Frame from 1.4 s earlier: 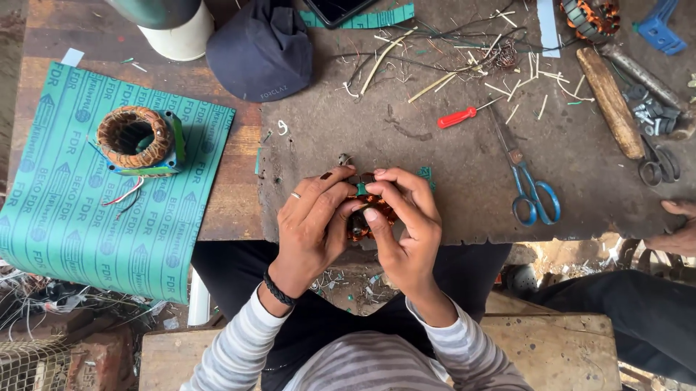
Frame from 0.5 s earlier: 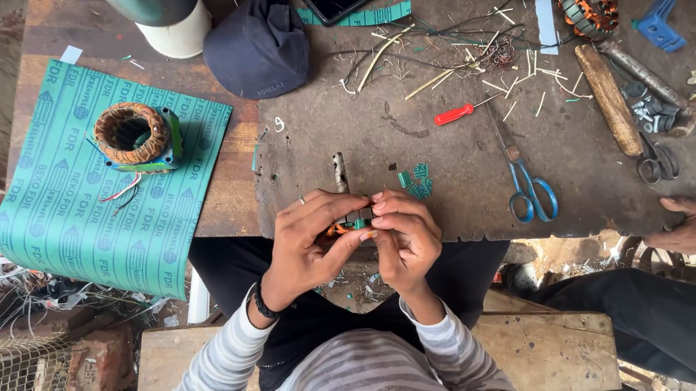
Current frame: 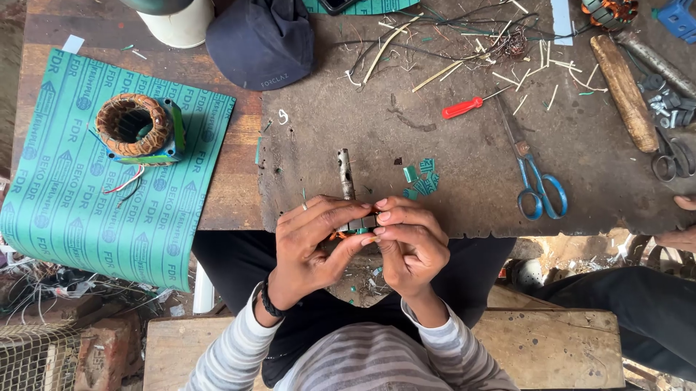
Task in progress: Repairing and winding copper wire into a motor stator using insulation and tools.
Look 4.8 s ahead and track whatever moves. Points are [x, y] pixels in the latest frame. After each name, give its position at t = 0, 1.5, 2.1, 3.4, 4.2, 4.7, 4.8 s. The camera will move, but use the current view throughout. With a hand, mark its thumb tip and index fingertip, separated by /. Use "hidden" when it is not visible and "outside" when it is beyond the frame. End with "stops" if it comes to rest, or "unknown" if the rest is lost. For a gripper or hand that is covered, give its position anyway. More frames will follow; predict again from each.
copper-wound stator with shaft: [360, 223] [357, 208] [359, 201] [360, 219] [370, 213] [365, 201] [365, 201]
small green insulation piece: [362, 230] [367, 212] hidden [368, 224] [380, 212] hidden hidden
left hand: [375, 241]/[363, 211] [374, 220]/[353, 177] [373, 201]/[358, 176] [377, 236]/[363, 204] [386, 236]/[374, 193] [383, 226]/[372, 182] [379, 225]/[370, 185]
right hand: [372, 231]/[381, 229] [383, 208]/[387, 206] [383, 187]/[375, 182] [376, 224]/[406, 216] [391, 214]/[415, 210] [393, 198]/[384, 202] [387, 199]/[389, 201]

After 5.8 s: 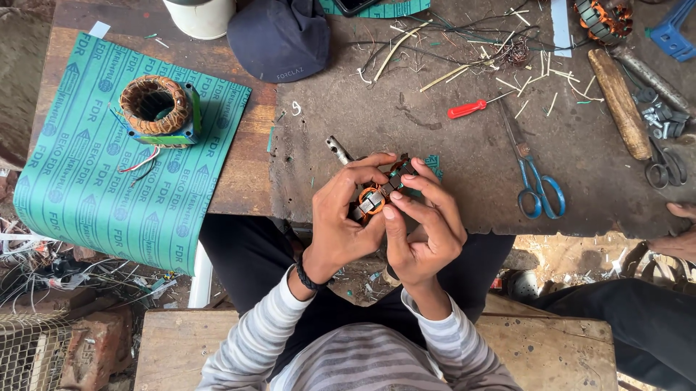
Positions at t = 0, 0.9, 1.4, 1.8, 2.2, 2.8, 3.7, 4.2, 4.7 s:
copper-wound stator with shaft: [382, 192] [382, 187] [392, 180] [397, 177] stops
red-handled screwdriver: [476, 106] [476, 106] [461, 111] [486, 98] [522, 168] [489, 154] [489, 150] [488, 166] [428, 269]
left hand: [396, 201]/[381, 177] [403, 195]/[376, 179] [406, 190]/[377, 173] [409, 188]/[391, 168] [412, 191]/[389, 177] [410, 194]/[398, 170] [411, 193]/[398, 168] [411, 192]/[396, 167] [406, 193]/[394, 174]
right hand: [389, 203]/[395, 196] [392, 206]/[413, 175] [477, 135]/[463, 99] [486, 110]/[480, 99] [533, 175]/[545, 160] [497, 151]/[505, 137] [499, 142]/[507, 133] [489, 165]/[504, 145] [405, 274]/[433, 263]

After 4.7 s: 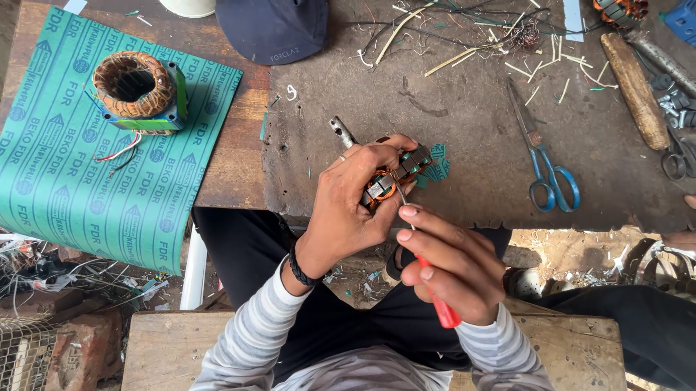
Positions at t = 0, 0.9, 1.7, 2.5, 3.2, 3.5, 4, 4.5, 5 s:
copper-wound stator with shaft: [396, 176] [400, 175] [398, 177] [396, 175] [401, 182] [414, 198] stops
red-handled screwdriver: [428, 272] [500, 200] [501, 199] [419, 270] [519, 192] [513, 162] [514, 160] [507, 154] [482, 226]
left hand: [403, 189]/[391, 169] [409, 191]/[394, 174] [410, 191]/[389, 176] [405, 186]/[388, 169] [413, 192]/[387, 159] [421, 216]/[412, 176] [424, 223]/[419, 179] [423, 223]/[417, 179] [417, 221]/[424, 189]
right hand: [403, 275]/[434, 264] [502, 199]/[517, 185] [499, 203]/[518, 188] [400, 268]/[419, 265] [525, 199]/[531, 181] [521, 154]/[520, 148] [514, 150]/[510, 148] [508, 142]/[502, 143] [442, 220]/[478, 197]

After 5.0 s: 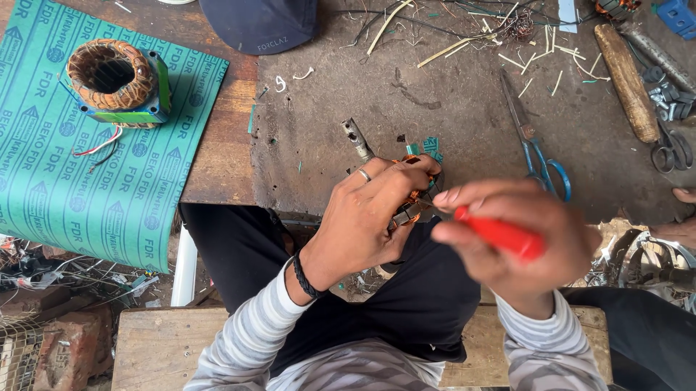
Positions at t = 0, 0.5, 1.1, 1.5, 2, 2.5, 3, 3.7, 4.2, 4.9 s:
copper-wound stator with shaft: [411, 195] [407, 191] [398, 179] [398, 178] [398, 173] [380, 165] [384, 165] [383, 165] [382, 165] [377, 167]
red-handled screwdriver: [484, 227] [471, 283] [513, 231] [507, 229] [445, 267] [567, 115] [505, 85] [480, 82] [469, 81] [445, 134]
left hand: [413, 218]/[422, 186] [413, 211]/[413, 191] [410, 189]/[391, 177] [408, 191]/[389, 177] [409, 185]/[389, 167] [393, 159]/[380, 128] [394, 170]/[384, 128] [394, 164]/[385, 126] [395, 166]/[386, 126] [389, 167]/[381, 136]
right hand: [440, 219]/[478, 196] [422, 295]/[453, 266] [492, 238]/[528, 219] [483, 238]/[512, 217] [415, 269]/[444, 268] [577, 113]/[579, 114] [567, 68]/[522, 97] [553, 52]/[500, 85] [533, 54]/[482, 87] [465, 158]/[428, 157]

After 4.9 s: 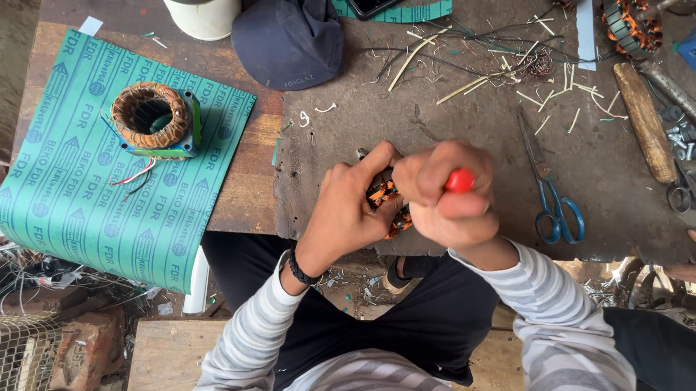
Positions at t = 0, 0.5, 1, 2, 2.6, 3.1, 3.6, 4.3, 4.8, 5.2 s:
copper-wound stator with shaft: [389, 200] [386, 204] [376, 207] [375, 205] [374, 215] [382, 218] [371, 210] stops
red-handled screwdriver: [455, 181] [510, 147] [481, 121] [467, 143] [471, 202] [558, 195] [493, 182] [505, 174] stops
small green insulation piece: hidden hidden hidden hidden hidden hidden [435, 213] [447, 223] [454, 230] [450, 219]
left hand: [401, 199]/[394, 171] [397, 209]/[396, 172] [386, 210]/[394, 175] [385, 209]/[392, 171] [381, 220]/[393, 184] [383, 232]/[401, 199] [382, 213]/[382, 178] [406, 206]/[400, 178] [439, 165]/[414, 171] [443, 161]/[414, 170]
right hand: [473, 211]/[439, 198] [567, 168]/[464, 159] [568, 97]/[491, 135] [527, 126]/[465, 157] [540, 222]/[475, 212] [607, 215]/[536, 195] [473, 188]/[470, 175] [452, 243]/[454, 223] [450, 248]/[453, 235] [424, 252]/[430, 230]

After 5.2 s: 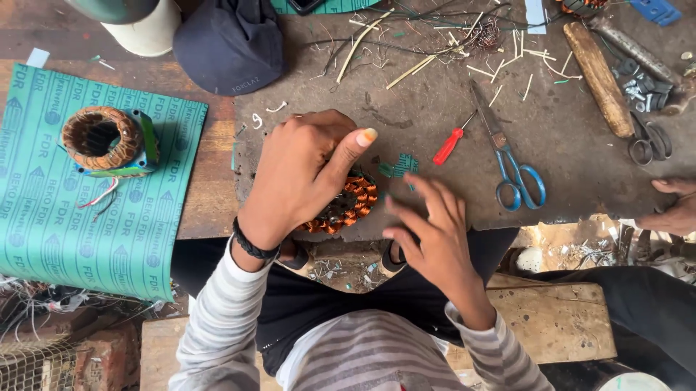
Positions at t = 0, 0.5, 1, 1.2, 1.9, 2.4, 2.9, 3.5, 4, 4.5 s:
blue-handled scissors: [503, 150] [503, 150] [503, 150] [503, 150] [498, 161] [387, 206] [377, 205] [378, 203] [421, 192] [508, 147]
small green insulation piece: [401, 192] [384, 175] [360, 152] [354, 150] [343, 128] [344, 126] [344, 128] [346, 131] [336, 119] [333, 117]
left hand: [371, 134]/[353, 148] [367, 142]/[359, 135] [361, 159]/[356, 145] [354, 152]/[345, 152] [342, 130]/[341, 113] [342, 128]/[345, 106] [344, 129]/[349, 108] [343, 131]/[350, 111] [346, 128]/[350, 100] [336, 115]/[336, 85]
right hand: [390, 229]/[392, 207] [409, 222]/[402, 218] [380, 153]/[387, 143] [453, 165]/[460, 153] [491, 206]/[483, 201] [376, 248]/[393, 244] [365, 242]/[384, 244] [368, 242]/[381, 245] [404, 238]/[408, 229] [511, 186]/[518, 183]

